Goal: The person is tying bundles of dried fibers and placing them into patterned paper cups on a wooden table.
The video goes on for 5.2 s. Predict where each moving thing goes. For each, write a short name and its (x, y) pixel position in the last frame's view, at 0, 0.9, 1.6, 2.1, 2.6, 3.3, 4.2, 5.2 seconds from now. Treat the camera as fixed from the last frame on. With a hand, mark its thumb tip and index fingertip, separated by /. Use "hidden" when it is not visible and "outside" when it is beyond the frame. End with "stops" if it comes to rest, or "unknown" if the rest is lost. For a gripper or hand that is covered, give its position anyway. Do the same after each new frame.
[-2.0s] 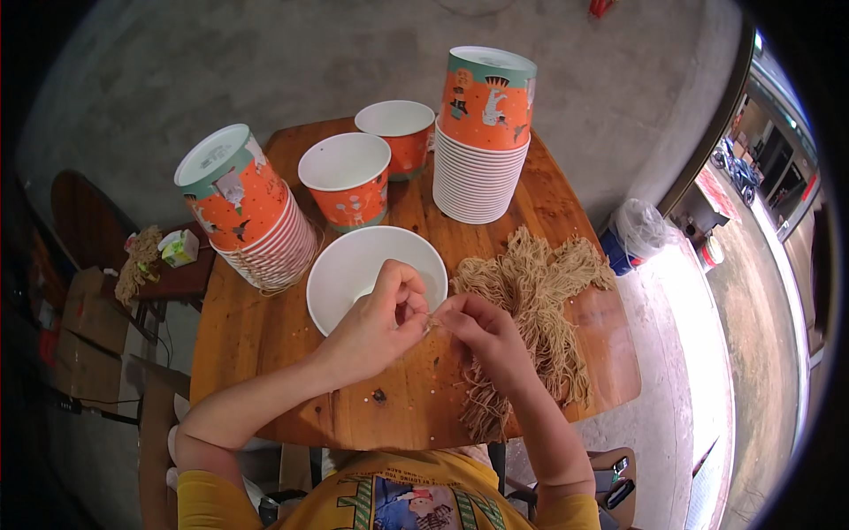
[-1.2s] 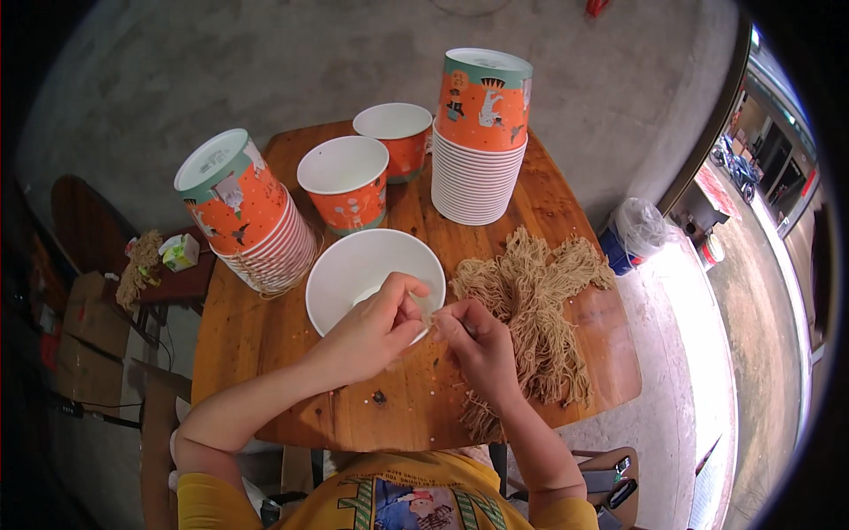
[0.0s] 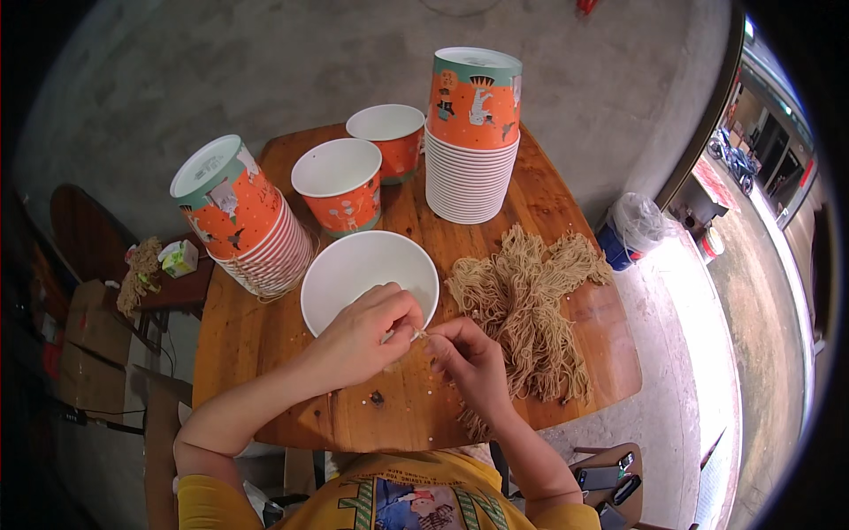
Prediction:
orange patterned paper cup with white interior: (369, 288) (369, 288) (369, 288) (369, 288) (369, 288) (364, 293) (399, 278) (419, 289)
single strand of tan twine: (421, 334) (421, 335) (423, 341) (419, 340) (415, 347) (401, 365) (377, 372) (374, 374)
left hand: (408, 335)/(410, 326) (412, 330)/(414, 313) (405, 329)/(416, 311) (409, 325)/(418, 312) (407, 325)/(420, 311) (390, 372)/(401, 370) (371, 336)/(380, 342) (371, 338)/(381, 343)
right hand: (433, 340)/(432, 339) (418, 347)/(432, 331) (423, 354)/(438, 338) (428, 359)/(435, 350) (416, 364)/(421, 366) (398, 401)/(400, 393) (384, 418)/(387, 414) (391, 422)/(381, 410)

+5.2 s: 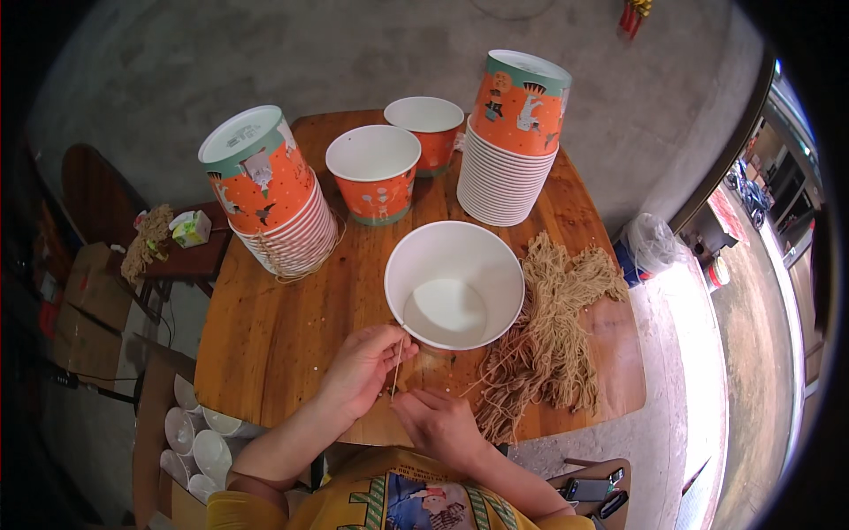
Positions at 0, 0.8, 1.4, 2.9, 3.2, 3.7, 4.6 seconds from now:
orange patterned paper cup with white interior: (454, 286) (445, 287) (399, 302) (403, 284) (398, 281) (399, 278) (405, 282)
single strand of tan twine: (397, 367) (411, 330) (455, 296) (473, 279) (466, 267) (460, 257) (460, 256)
left hand: (398, 330)/(408, 336) (417, 331)/(407, 323) (433, 401)/(417, 376) (407, 339)/(412, 326) (402, 331)/(409, 321) (405, 329)/(410, 319) (417, 349)/(431, 315)
right hand: (408, 417)/(400, 404) (507, 413)/(484, 419) (521, 304)/(517, 324) (439, 369)/(443, 362) (422, 365)/(426, 359) (429, 362)/(431, 351) (438, 345)/(443, 344)

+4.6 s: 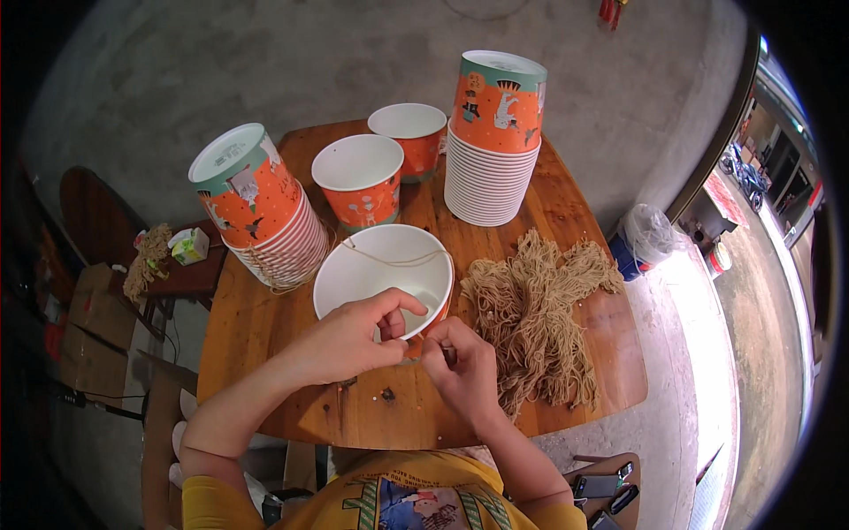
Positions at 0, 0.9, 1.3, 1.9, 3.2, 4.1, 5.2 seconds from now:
orange patterned paper cup with white interior: (383, 285) (390, 291) (414, 296) stops
single strand of tan twine: (443, 257) (449, 267) (445, 278) (462, 322) (460, 315) (459, 321) (464, 284)
left hand: (403, 352)/(417, 317) (416, 305)/(413, 299) (432, 323)/(444, 292) (460, 313)/(458, 322) (455, 321)/(451, 313) (446, 320)/(448, 315) (468, 324)/(472, 325)
right hand: (426, 347)/(431, 345) (454, 326)/(460, 316) (443, 319)/(443, 319) (476, 320)/(472, 312) (467, 334)/(472, 302) (480, 330)/(478, 323) (487, 328)/(483, 305)

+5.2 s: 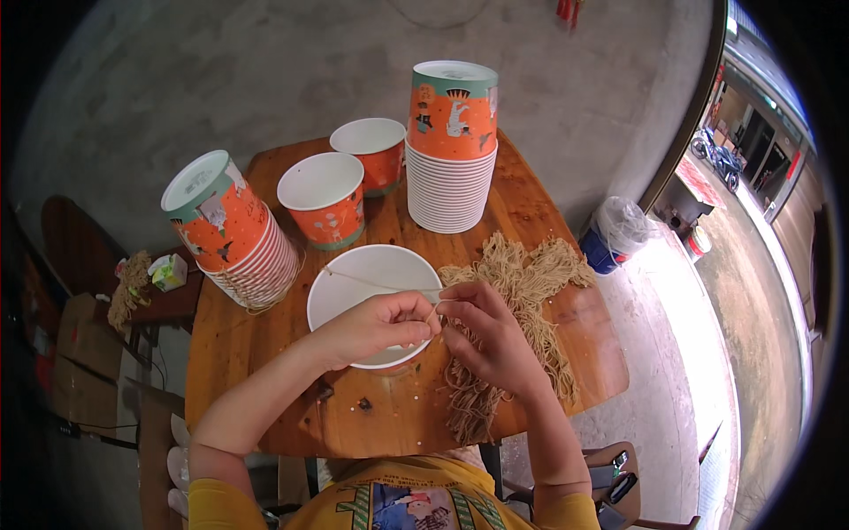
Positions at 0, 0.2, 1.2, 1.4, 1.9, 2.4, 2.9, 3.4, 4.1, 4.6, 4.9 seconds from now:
single strand of tan twine: (424, 291) (427, 293) (442, 319) (443, 319) (428, 329) (425, 313) (441, 316) (440, 320) (439, 326) stops
left hand: (431, 330)/(436, 331) (430, 330)/(435, 327) (435, 327)/(436, 322) (436, 324)/(440, 320) (436, 320)/(439, 314) (428, 319)/(432, 312) (426, 328)/(431, 315) (434, 326)/(438, 297) (434, 338)/(431, 329) (431, 332)/(427, 320) (435, 338)/(438, 327)
right hand: (451, 332)/(445, 311) (444, 334)/(445, 312) (452, 330)/(456, 322) (444, 335)/(450, 339) (439, 344)/(438, 333) (442, 352)/(433, 337) (464, 320)/(456, 305) (443, 332)/(449, 328) stops

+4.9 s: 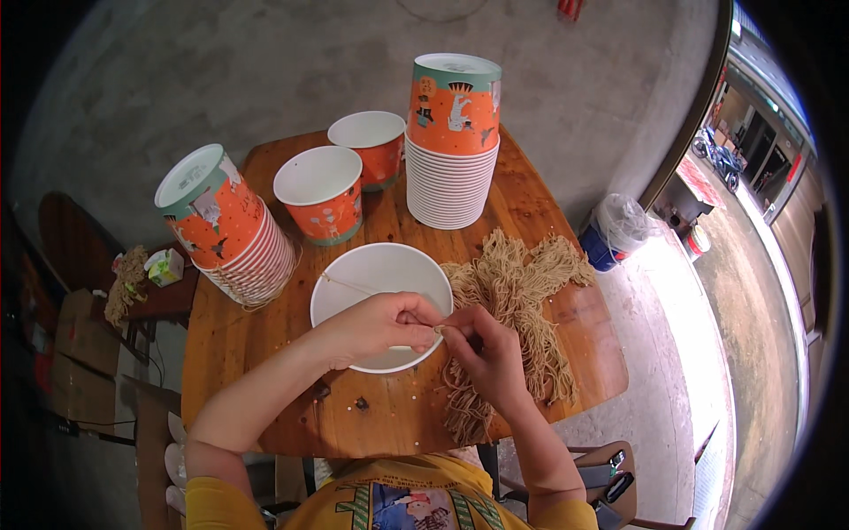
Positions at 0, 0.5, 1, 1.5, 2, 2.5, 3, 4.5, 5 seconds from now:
left hand: (434, 338)/(437, 326) (431, 335)/(421, 325) (430, 333)/(429, 322) (433, 327)/(426, 322) (437, 327)/(429, 302) (439, 325)/(431, 301) (439, 337)/(442, 309) (436, 342)/(435, 334) (439, 343)/(440, 333)
right hand: (448, 332)/(451, 328) (449, 335)/(451, 327) (446, 331)/(453, 327) (443, 337)/(450, 331) (454, 326)/(454, 322) (452, 337)/(462, 326) (454, 338)/(456, 333) (450, 353)/(457, 344) (462, 347)/(457, 342)

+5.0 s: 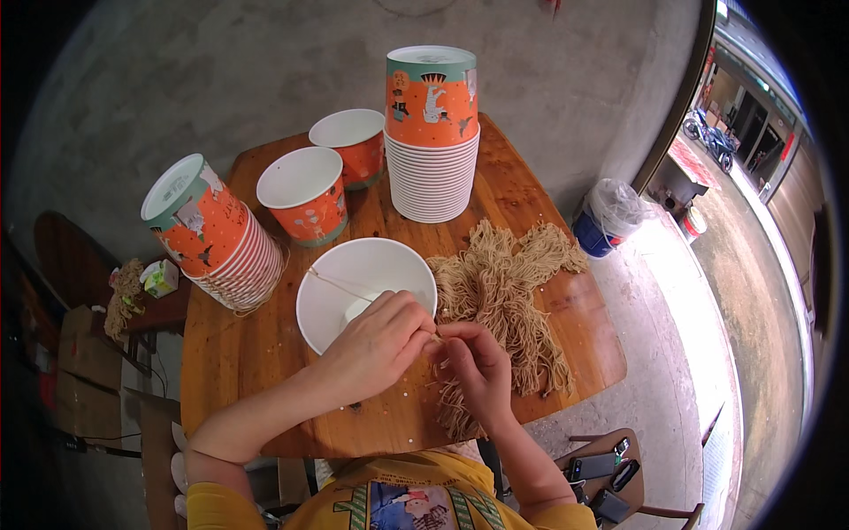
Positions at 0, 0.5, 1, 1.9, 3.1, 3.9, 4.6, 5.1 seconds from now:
single strand of tan twine: (434, 334) (432, 324) (432, 319) (404, 339) (417, 335) (418, 336) (415, 340) (413, 345)
left hand: (425, 339)/(425, 329) (423, 337)/(423, 329) (424, 340)/(423, 332) (391, 329)/(391, 326) (407, 342)/(404, 333) (404, 337)/(402, 329) (405, 339)/(401, 331) (400, 348)/(403, 341)
right hand: (450, 342)/(445, 337) (431, 357)/(443, 346) (435, 358)/(441, 352) (426, 356)/(425, 350) (435, 334)/(428, 329) (427, 345)/(425, 338) (436, 347)/(429, 345) (421, 351)/(419, 347)

